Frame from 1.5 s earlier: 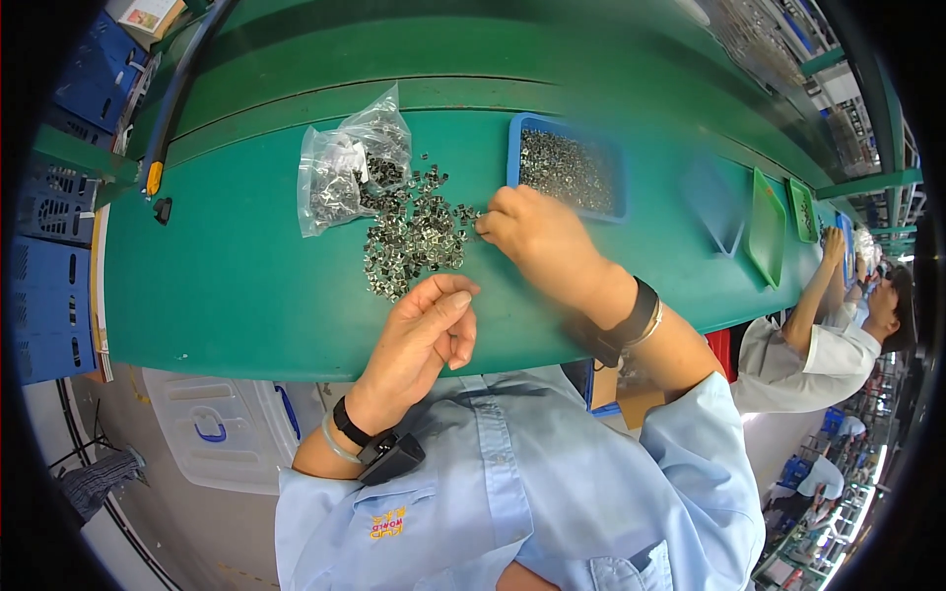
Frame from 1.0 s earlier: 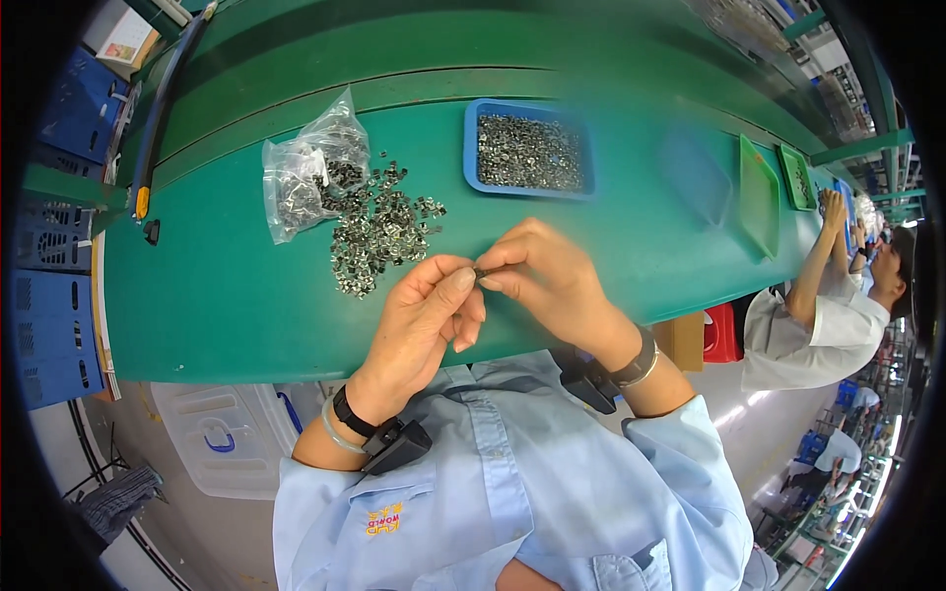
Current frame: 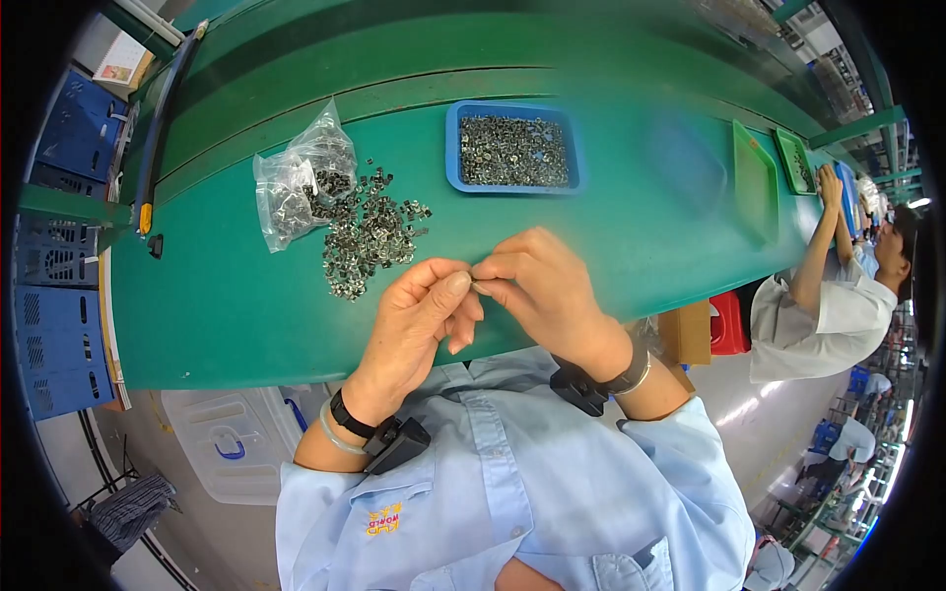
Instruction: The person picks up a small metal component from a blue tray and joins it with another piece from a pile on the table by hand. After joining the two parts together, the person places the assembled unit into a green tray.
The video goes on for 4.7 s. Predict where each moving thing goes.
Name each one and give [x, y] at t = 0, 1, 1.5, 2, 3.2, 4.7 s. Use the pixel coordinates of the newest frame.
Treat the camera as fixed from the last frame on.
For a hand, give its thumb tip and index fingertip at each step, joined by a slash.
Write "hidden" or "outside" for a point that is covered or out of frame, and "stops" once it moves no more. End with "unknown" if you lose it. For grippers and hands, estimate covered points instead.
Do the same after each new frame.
small dark metal component: [471, 276] [477, 283] [481, 302] [482, 289] hidden hidden
small dark metal component: hidden hidden hidden hidden [433, 214] [476, 275]
left hand: [457, 275]/[472, 277] [455, 278]/[465, 291] [460, 292]/[471, 300] [468, 284]/[476, 291] [417, 292]/[431, 285] [460, 267]/[482, 275]
right hand: [485, 283]/[486, 270] [484, 295]/[487, 281] [485, 309]/[491, 295] [487, 297]/[492, 287] [457, 227]/[445, 210] [489, 291]/[492, 269]

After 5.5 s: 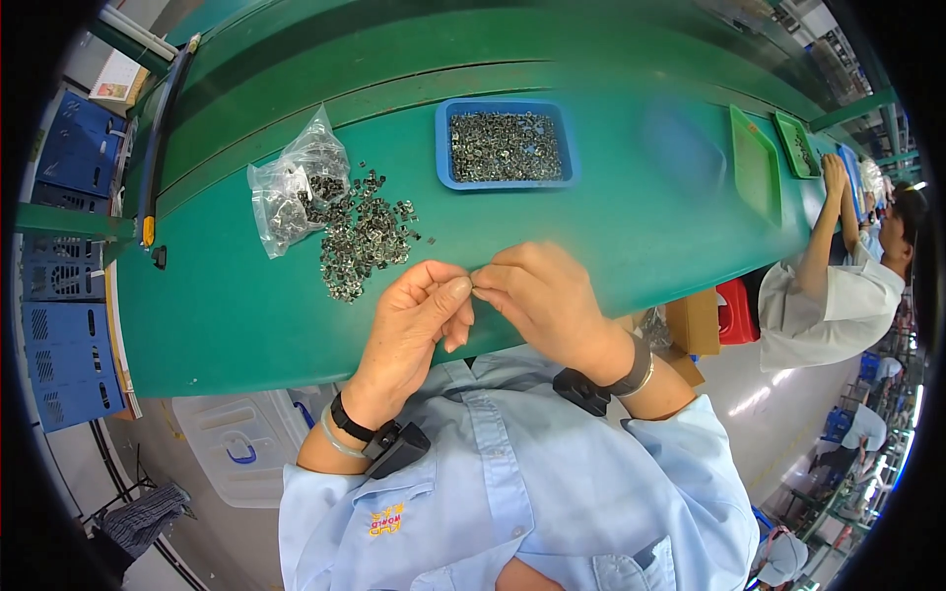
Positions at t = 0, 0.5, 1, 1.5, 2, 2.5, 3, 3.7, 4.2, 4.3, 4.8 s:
small dark metal component: [471, 282] [478, 288] [486, 280] [489, 296] [489, 287] [490, 274] hidden hidden hidden hidden hidden
small dark metal component: [432, 239] [432, 239] [432, 239] [432, 239] [432, 239] [432, 239] [432, 239] [455, 284] [468, 287] stops
left hand: [457, 277]/[468, 281] [464, 281]/[473, 287] [471, 272]/[479, 279] [469, 286]/[479, 291] [470, 278]/[482, 289] [468, 276]/[485, 280] [418, 304]/[429, 307] [436, 279]/[453, 283] [452, 281]/[471, 287] [452, 282]/[470, 287] [456, 286]/[464, 297]
right hand: [485, 293]/[484, 278] [487, 299]/[488, 287] [500, 289]/[501, 279] [494, 302]/[497, 293] [493, 298]/[495, 289] [503, 271]/[504, 261] [462, 231]/[463, 214] [457, 296]/[464, 275] [480, 295]/[481, 280] [481, 294]/[482, 281] [482, 302]/[483, 287]

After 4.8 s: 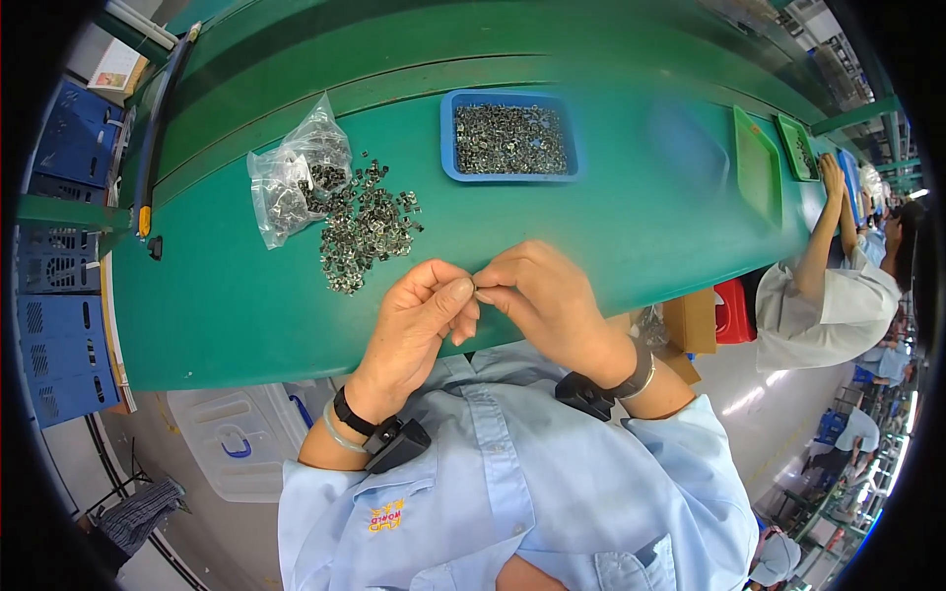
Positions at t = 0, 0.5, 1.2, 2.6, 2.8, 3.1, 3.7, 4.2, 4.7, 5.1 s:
small dark metal component: hidden hidden hidden hidden [455, 206] [455, 210] [457, 266] [466, 268] [469, 293] [475, 278]
left hand: [460, 279]/[468, 290] [465, 276]/[471, 284] [458, 283]/[463, 291] [417, 287]/[431, 294] [411, 288]/[425, 295] [418, 283]/[432, 288] [438, 258]/[460, 267] [447, 261]/[468, 270] [452, 283]/[462, 292] [460, 275]/[463, 284]
right hand: [486, 296]/[488, 281] [488, 289]/[490, 277] [484, 299]/[490, 291] [450, 201]/[430, 188] [476, 214]/[458, 200] [477, 224]/[471, 207] [472, 276]/[470, 258] [479, 279]/[479, 263] [477, 301]/[481, 286] [484, 286]/[485, 278]

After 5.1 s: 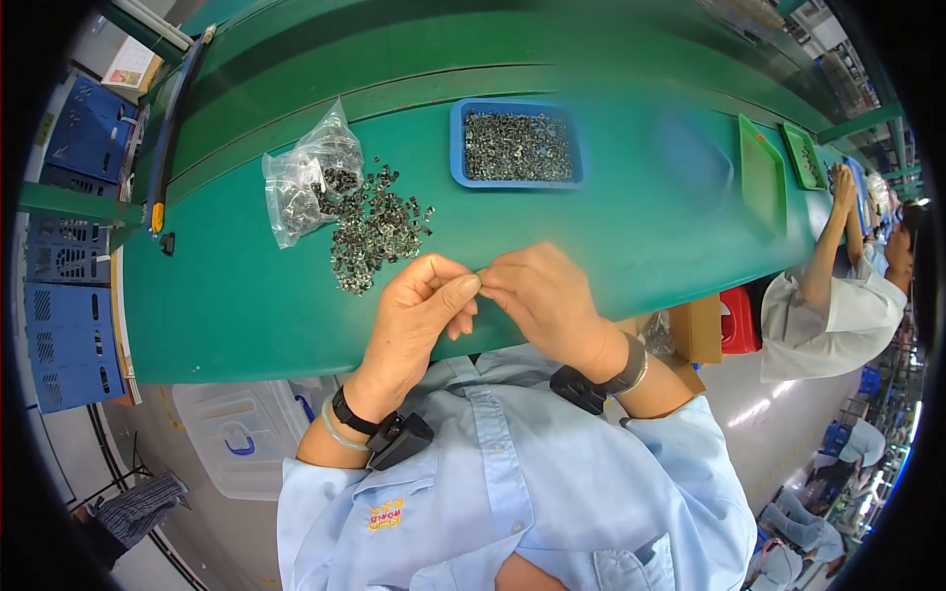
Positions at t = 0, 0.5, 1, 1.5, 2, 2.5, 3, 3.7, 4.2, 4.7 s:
small dark metal component: [480, 281] [481, 296] [485, 291] [489, 284] [480, 260] [470, 285] [475, 286] [492, 253] hidden hidden
small dark metal component: hidden hidden hidden hidden hidden hidden hidden hidden [426, 215] [452, 271]
left hand: [466, 277]/[469, 286] [460, 285]/[469, 292] [468, 284]/[474, 291] [472, 277]/[483, 284] [440, 262]/[464, 277] [445, 273]/[462, 297] [452, 275]/[464, 300] [454, 276]/[471, 294] [428, 282]/[442, 292] [437, 266]/[454, 273]
right hand: [490, 289]/[490, 281] [489, 300]/[489, 290] [489, 298]/[491, 291] [492, 293]/[497, 285] [488, 266]/[488, 257] [478, 289]/[478, 281] [479, 289]/[479, 281] [503, 257]/[504, 247] [455, 217]/[440, 207] [468, 278]/[466, 259]

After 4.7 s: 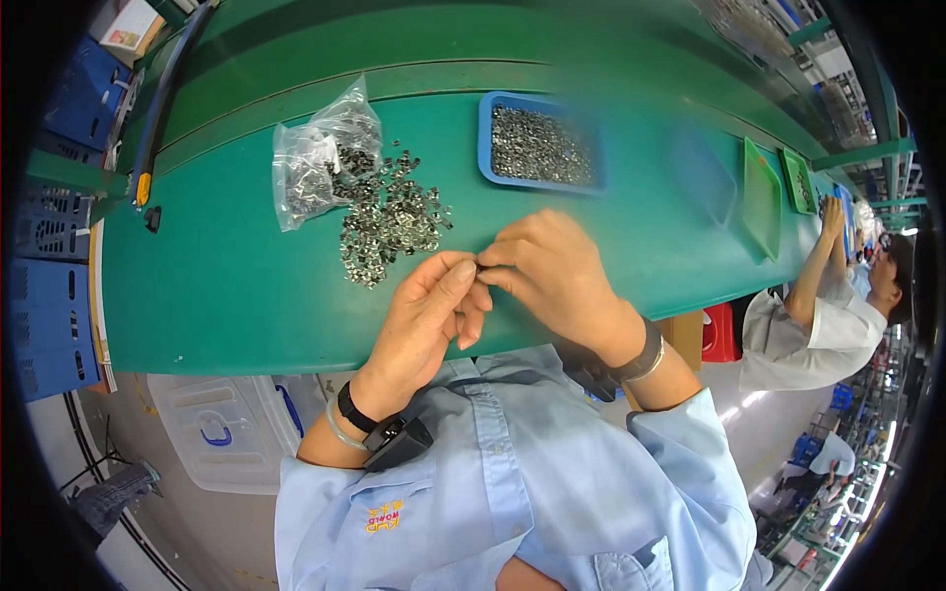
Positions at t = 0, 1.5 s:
small dark metal component: [479, 269] [506, 273]
left hand: [465, 264]/[479, 271] [496, 266]/[499, 276]
right hand: [493, 278]/[496, 258] [517, 286]/[520, 275]

